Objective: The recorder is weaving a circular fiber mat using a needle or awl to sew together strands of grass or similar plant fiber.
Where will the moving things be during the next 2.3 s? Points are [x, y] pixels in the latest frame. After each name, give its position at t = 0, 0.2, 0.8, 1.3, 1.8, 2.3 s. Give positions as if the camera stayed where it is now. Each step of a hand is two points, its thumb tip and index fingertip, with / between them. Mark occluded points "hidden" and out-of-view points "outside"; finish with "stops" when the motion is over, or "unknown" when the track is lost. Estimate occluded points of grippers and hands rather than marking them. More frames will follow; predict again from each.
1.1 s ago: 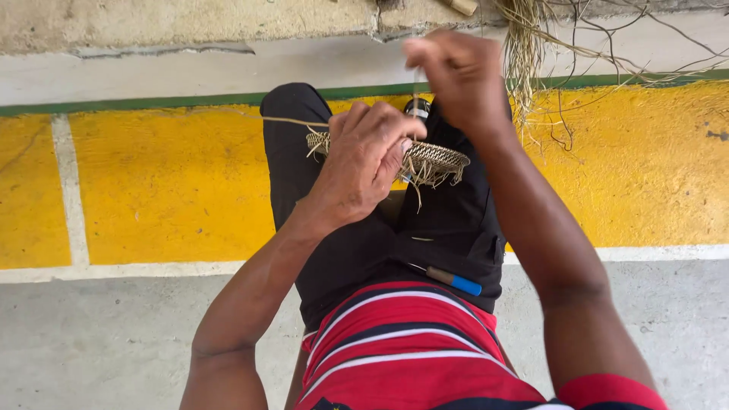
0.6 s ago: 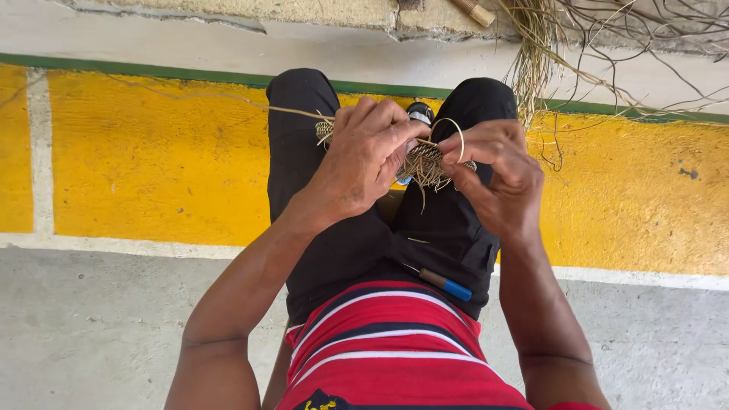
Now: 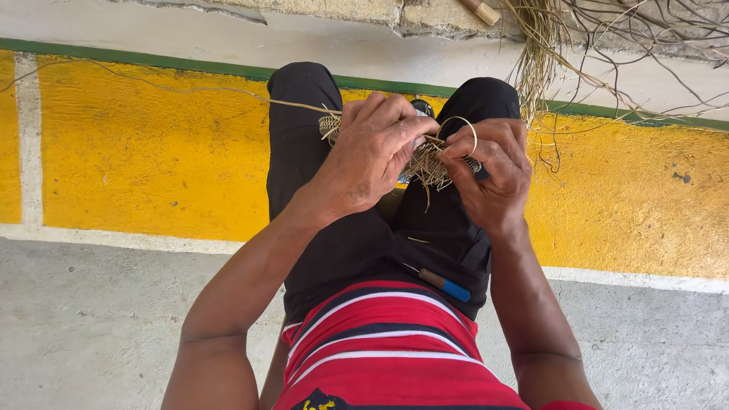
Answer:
circular woven fiber mat: [400, 149] [398, 151] [404, 164] [414, 158] [408, 155] [397, 157]
thin fiber sewing strand: [468, 124] [460, 129] [437, 165] [425, 128] [432, 135] [449, 143]
left hand: [417, 146]/[436, 128] [413, 150]/[437, 127] [412, 172]/[440, 146] [413, 161]/[437, 146] [411, 163]/[430, 133] [409, 164]/[424, 138]
right hand: [436, 156]/[448, 153] [436, 157]/[441, 150] [446, 126]/[439, 119] [425, 83]/[442, 100] [470, 78]/[460, 88] [435, 173]/[445, 164]

